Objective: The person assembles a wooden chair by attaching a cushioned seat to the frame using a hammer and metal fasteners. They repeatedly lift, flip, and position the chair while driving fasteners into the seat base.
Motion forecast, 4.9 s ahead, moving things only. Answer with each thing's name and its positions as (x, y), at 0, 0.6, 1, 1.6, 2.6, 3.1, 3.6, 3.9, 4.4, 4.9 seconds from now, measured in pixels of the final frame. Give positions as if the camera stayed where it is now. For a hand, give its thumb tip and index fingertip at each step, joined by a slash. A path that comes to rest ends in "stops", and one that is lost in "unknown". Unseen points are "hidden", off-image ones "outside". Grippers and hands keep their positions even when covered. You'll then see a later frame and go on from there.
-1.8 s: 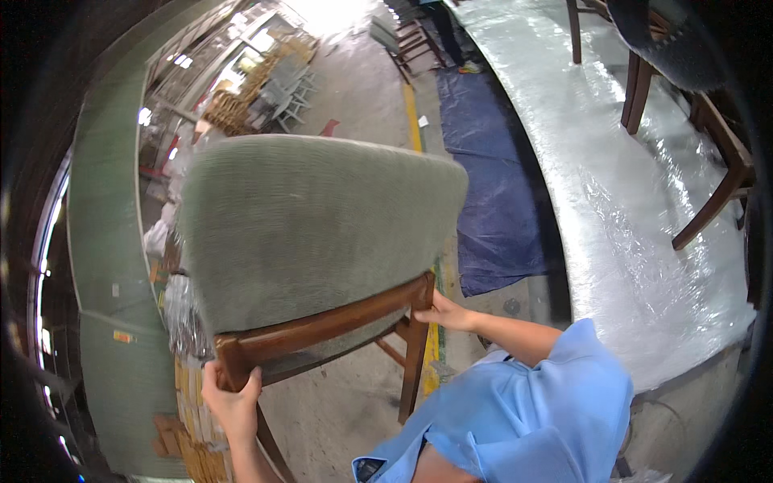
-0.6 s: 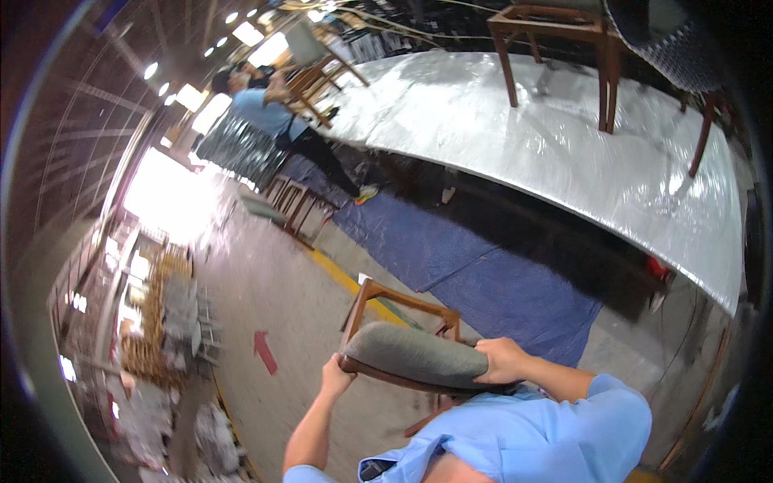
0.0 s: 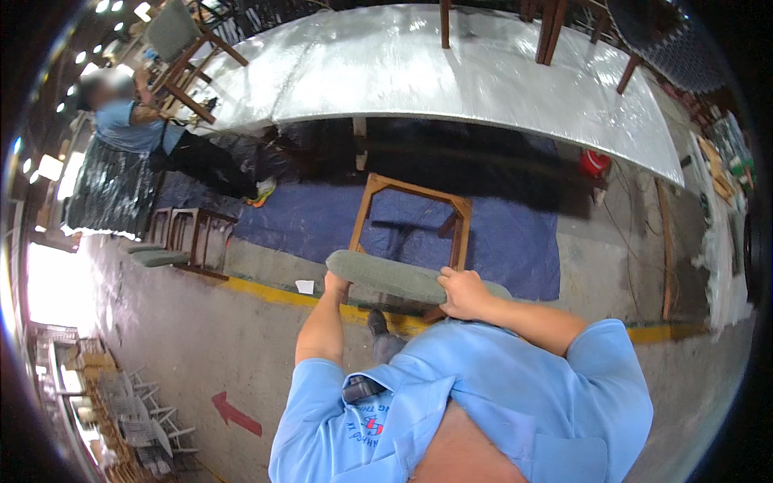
wooden chair with green padded backrest: (411, 260) (357, 295) (359, 294) (415, 273) stops
left hand: (354, 268)/(349, 261) (298, 323)/(303, 325) (332, 350)/(332, 353) (516, 322)/(512, 320) (619, 256)/(614, 257) (677, 227)/(673, 228) (671, 175)/(667, 176) (666, 152)/(661, 152) (652, 127)/(650, 129) (633, 85)/(633, 85)
right hand: (445, 304)/(447, 290) (349, 345)/(348, 336) (394, 324)/(404, 324) (593, 366)/(588, 366) (665, 323)/(664, 326) unknown

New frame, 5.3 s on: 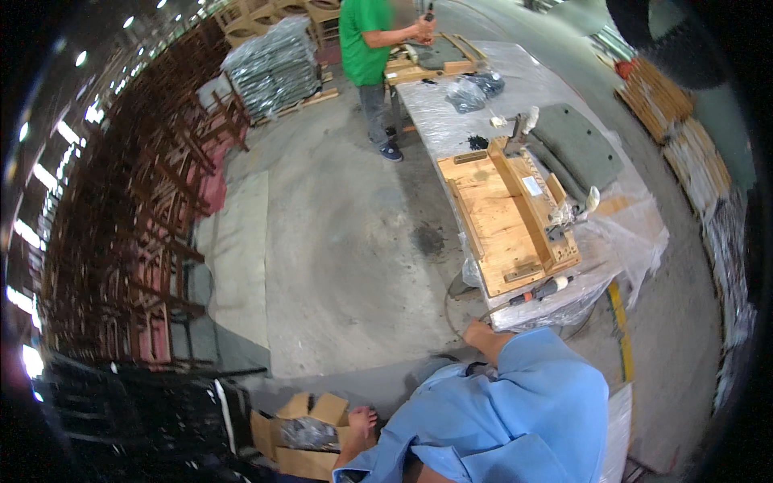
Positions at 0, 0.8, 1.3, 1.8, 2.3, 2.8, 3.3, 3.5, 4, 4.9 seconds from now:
green cushion with three metal clips: (577, 145) (577, 145) (577, 145) (581, 151) (578, 134) (585, 93) (457, 18) (420, 69) (432, 176) (485, 203)
left hand: (368, 407)/(368, 406) (320, 274)/(320, 277) (379, 173)/(378, 177) (397, 174)/(395, 178) (421, 172)/(416, 178) (398, 167)/(397, 171) (400, 60)/(415, 57) (395, 142)/(404, 153) (382, 199)/(381, 216) (411, 168)/(420, 183)
right hand: (467, 335)/(472, 325) (425, 283)/(429, 289) (538, 184)/(534, 184) (578, 181)/(566, 195) (588, 166)/(585, 171) (606, 119)/(609, 125) (511, 12)/(530, 7) (452, 49)/(466, 51) (494, 179)/(506, 206) (440, 266)/(465, 265)

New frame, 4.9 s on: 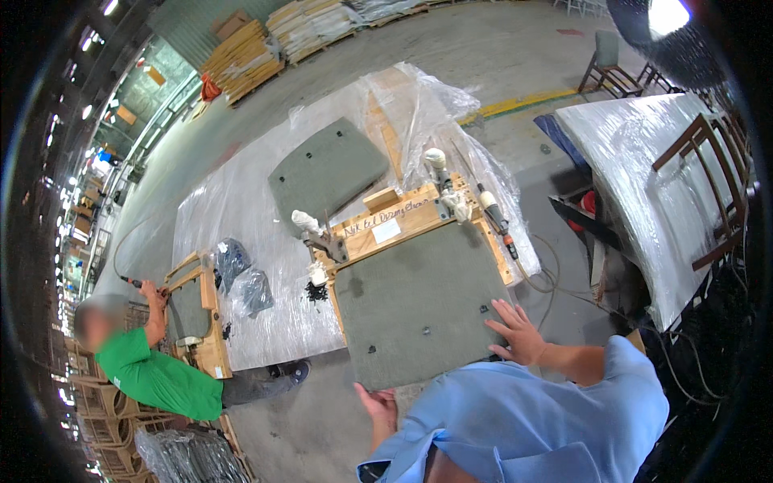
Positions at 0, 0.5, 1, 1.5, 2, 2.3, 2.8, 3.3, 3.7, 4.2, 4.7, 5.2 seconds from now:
green cushion with three metal clips: (420, 308) (411, 281) (394, 291) (387, 360) stops
left hand: (357, 384)/(371, 371) (337, 345)/(342, 343) (347, 318)/(346, 325) (429, 435)/(432, 434) outside outside outside outside outside outside outside outside
right hand: (493, 350)/(489, 323) (473, 291)/(474, 275) (471, 274)/(470, 262) (394, 410)/(384, 399) outside outside outside outside outside outside outside outside

